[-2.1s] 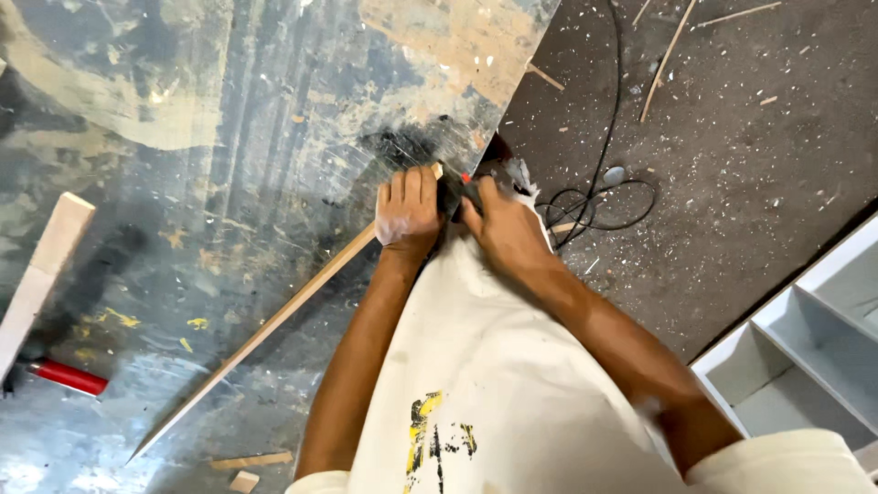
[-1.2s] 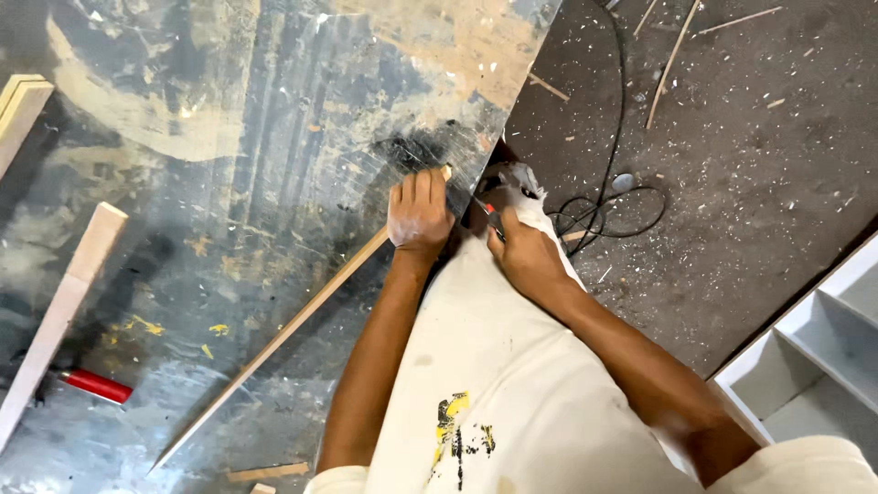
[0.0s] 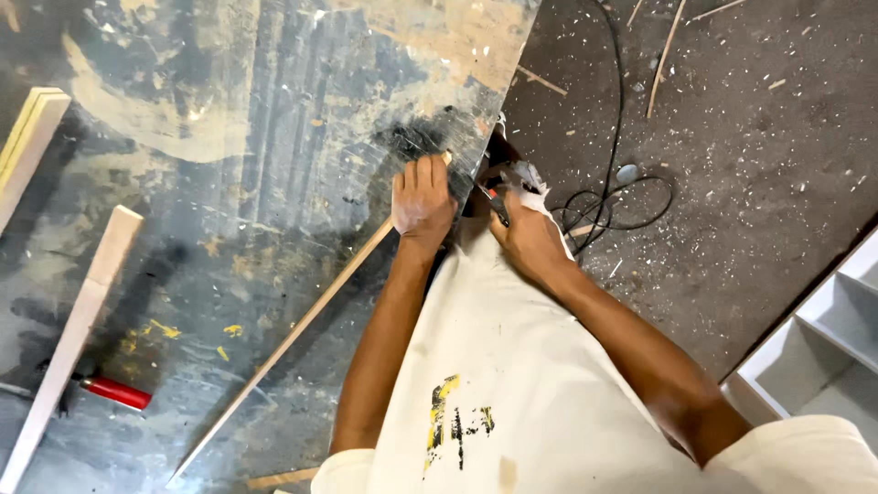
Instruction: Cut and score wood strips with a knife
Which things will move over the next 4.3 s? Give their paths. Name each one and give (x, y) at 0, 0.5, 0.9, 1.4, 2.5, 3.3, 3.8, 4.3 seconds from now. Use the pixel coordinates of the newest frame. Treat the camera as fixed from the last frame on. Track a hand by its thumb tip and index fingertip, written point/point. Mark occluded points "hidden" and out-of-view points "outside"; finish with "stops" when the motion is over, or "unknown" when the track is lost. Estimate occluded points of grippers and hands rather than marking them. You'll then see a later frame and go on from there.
red and black utility knife: (497, 203) (490, 151) (470, 156) (615, 111) (509, 189) (517, 93) (422, 187) (458, 165)
long thin wood strip: (311, 316) (305, 346) (298, 356) (288, 384) (317, 344) (307, 303) (178, 354) (90, 345)
left hand: (438, 184)/(436, 166) (458, 210)/(453, 203) (456, 215)/(456, 200) (463, 269)/(471, 243) (458, 359)/(446, 264) (246, 431)/(252, 402) (128, 428)/(131, 420) (54, 387)/(23, 387)
right hand: (491, 219)/(507, 219) (470, 176)/(473, 159) (473, 185)/(476, 165) (603, 146)/(614, 134) (516, 235)/(518, 215) (516, 102)/(504, 100) (402, 184)/(392, 183) (433, 177)/(454, 169)

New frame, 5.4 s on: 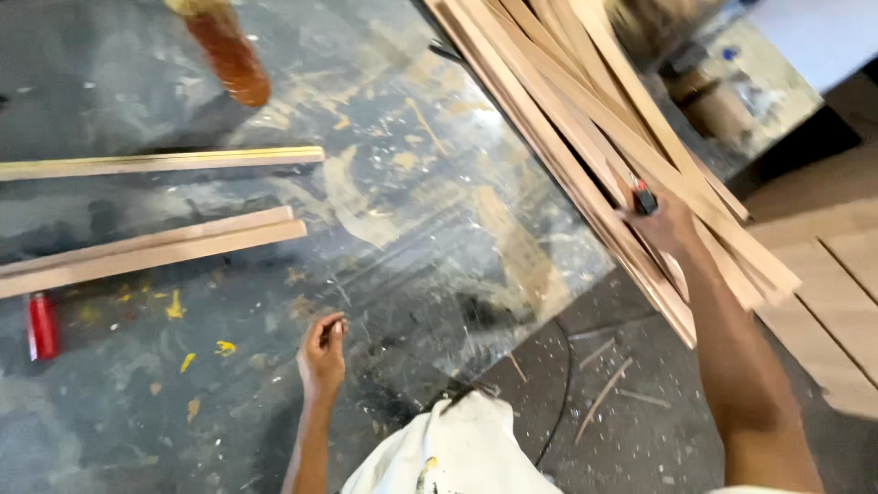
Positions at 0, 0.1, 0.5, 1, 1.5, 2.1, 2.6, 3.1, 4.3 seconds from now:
red and black utility knife: (643, 199) (671, 193) (619, 236) (376, 336) (375, 356) (531, 355) (523, 351) (519, 355) (527, 354)
long thin wood strip: (569, 123) (612, 138) (565, 195) (234, 370) (240, 387) (268, 375) (339, 360) (351, 358) (352, 354)
left hand: (334, 326)/(339, 318) (360, 314)/(367, 306) (412, 275)/(415, 243) (204, 381)/(200, 373) (269, 388)/(260, 392) (456, 355)/(452, 328) (502, 336)/(499, 331) stops
right hand: (619, 211)/(629, 203) (638, 212)/(649, 189) (591, 280)/(578, 253) (383, 358)/(387, 326) (393, 359)/(391, 346) (508, 354)/(524, 349) (517, 359)/(523, 348) (517, 365)/(520, 357) (521, 364)/(526, 362)

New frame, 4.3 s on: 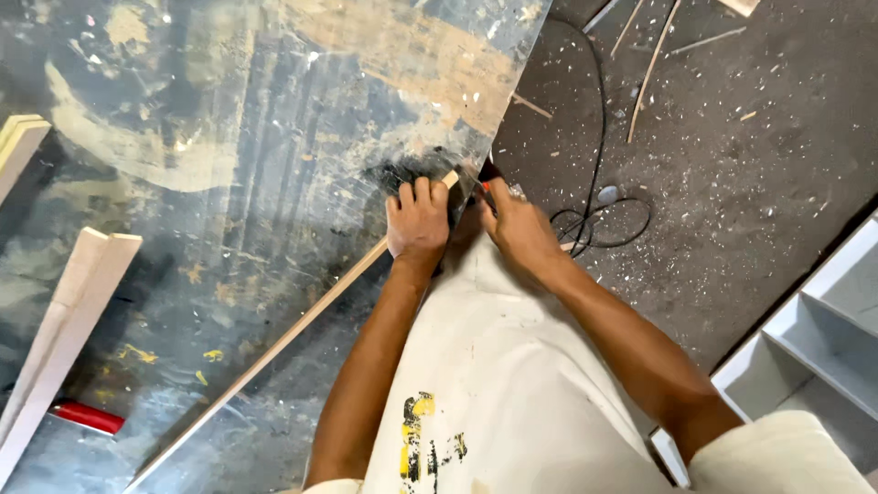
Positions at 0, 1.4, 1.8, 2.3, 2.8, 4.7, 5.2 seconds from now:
red and black utility knife: (486, 192) (504, 221) (483, 196) (491, 172) (489, 169) (528, 237) (357, 263)
long thin wood strip: (292, 333) (292, 337) (293, 325) (265, 392) (267, 396) (262, 371) outside
left hand: (435, 194)/(433, 192) (434, 199)/(435, 195) (434, 196)/(434, 196) (443, 227)/(432, 224) (456, 241)/(457, 225) (312, 380)/(264, 337) outside
right hand: (482, 213)/(489, 202) (496, 242)/(507, 234) (482, 229)/(490, 211) (465, 178)/(480, 192) (476, 196)/(488, 209) (480, 190)/(494, 198) (250, 231)/(281, 251)

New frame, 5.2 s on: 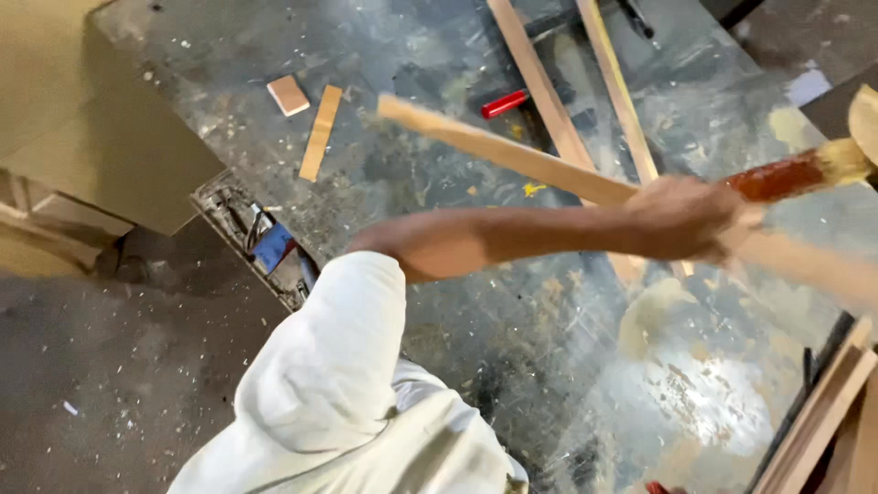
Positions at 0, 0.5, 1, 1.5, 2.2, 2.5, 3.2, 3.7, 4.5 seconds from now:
red and black utility knife: (658, 489) (631, 418) (571, 474) (576, 461) outside outside outside outside outside
long thin wood strip: (658, 209) (666, 180) (464, 233) (511, 289) (576, 405) (591, 424) (607, 440) stops
right hand: (718, 459)/(721, 484) (583, 397)/(634, 398) (558, 470)/(572, 482) (563, 459)/(582, 464) outside outside outside outside outside

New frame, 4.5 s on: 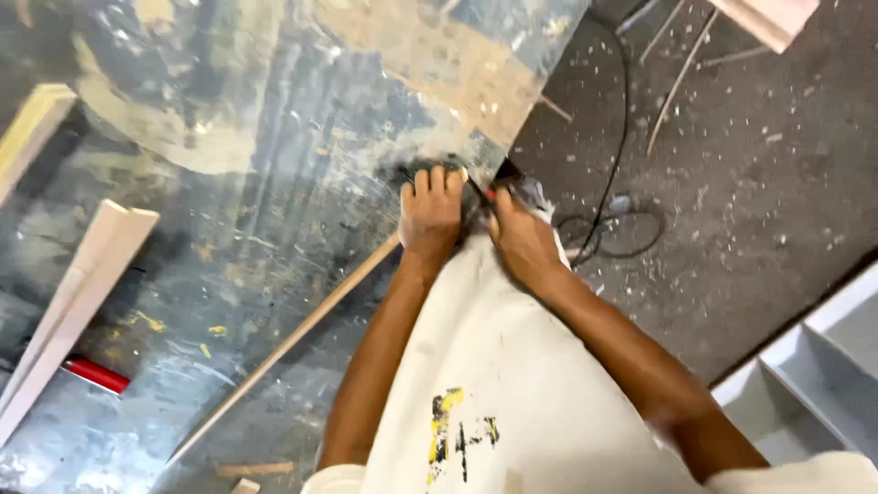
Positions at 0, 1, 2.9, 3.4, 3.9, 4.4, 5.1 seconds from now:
red and black utility knife: (490, 199) (521, 203) (447, 188) (245, 108) outside (469, 126) (337, 247)
long thin wood strip: (318, 316) (277, 400) (241, 345) (27, 339) (47, 290) stops
long thin wood strip: hidden hidden outside outside outside (73, 333) (208, 489)
left hand: (459, 179)/(450, 187) (469, 241)/(452, 242) (345, 284)/(351, 286) (109, 308)/(22, 292) (307, 309)/(277, 304) (302, 306)/(229, 316) (261, 361)/(264, 350)
right hand: (491, 218)/(499, 208) (496, 230)/(491, 207) (441, 220)/(443, 212) (259, 142)/(261, 125) outside (471, 183)/(465, 151) (365, 252)/(348, 238)

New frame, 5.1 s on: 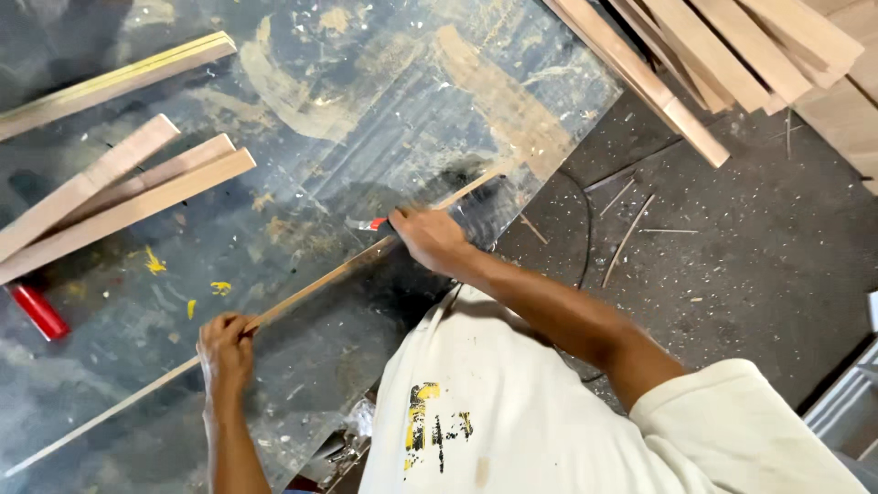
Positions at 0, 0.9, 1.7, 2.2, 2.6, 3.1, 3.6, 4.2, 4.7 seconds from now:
red and black utility knife: (386, 222) (512, 191) (500, 192) (500, 201) (500, 196) (496, 191) (545, 193) (550, 192) (612, 220)
long thin wood strip: (268, 316) (426, 167) (473, 76) (426, 95) (445, 87) (472, 84) (454, 146) (506, 154) (427, 216)
left hand: (246, 334)/(255, 323) (485, 186)/(474, 182) (487, 164)/(480, 174) (482, 176)/(478, 181) (485, 171)/(478, 180) (488, 168)/(480, 179) (495, 195)/(481, 197) (522, 228)/(509, 214) (521, 236)/(508, 221)
right hand: (409, 232)/(397, 218) (509, 203)/(515, 194) (501, 204)/(504, 205) (501, 214)/(507, 213) (500, 209)/(507, 208) (494, 203)/(501, 205) (524, 202)/(530, 198) (525, 200)/(531, 191) (589, 234)/(602, 238)

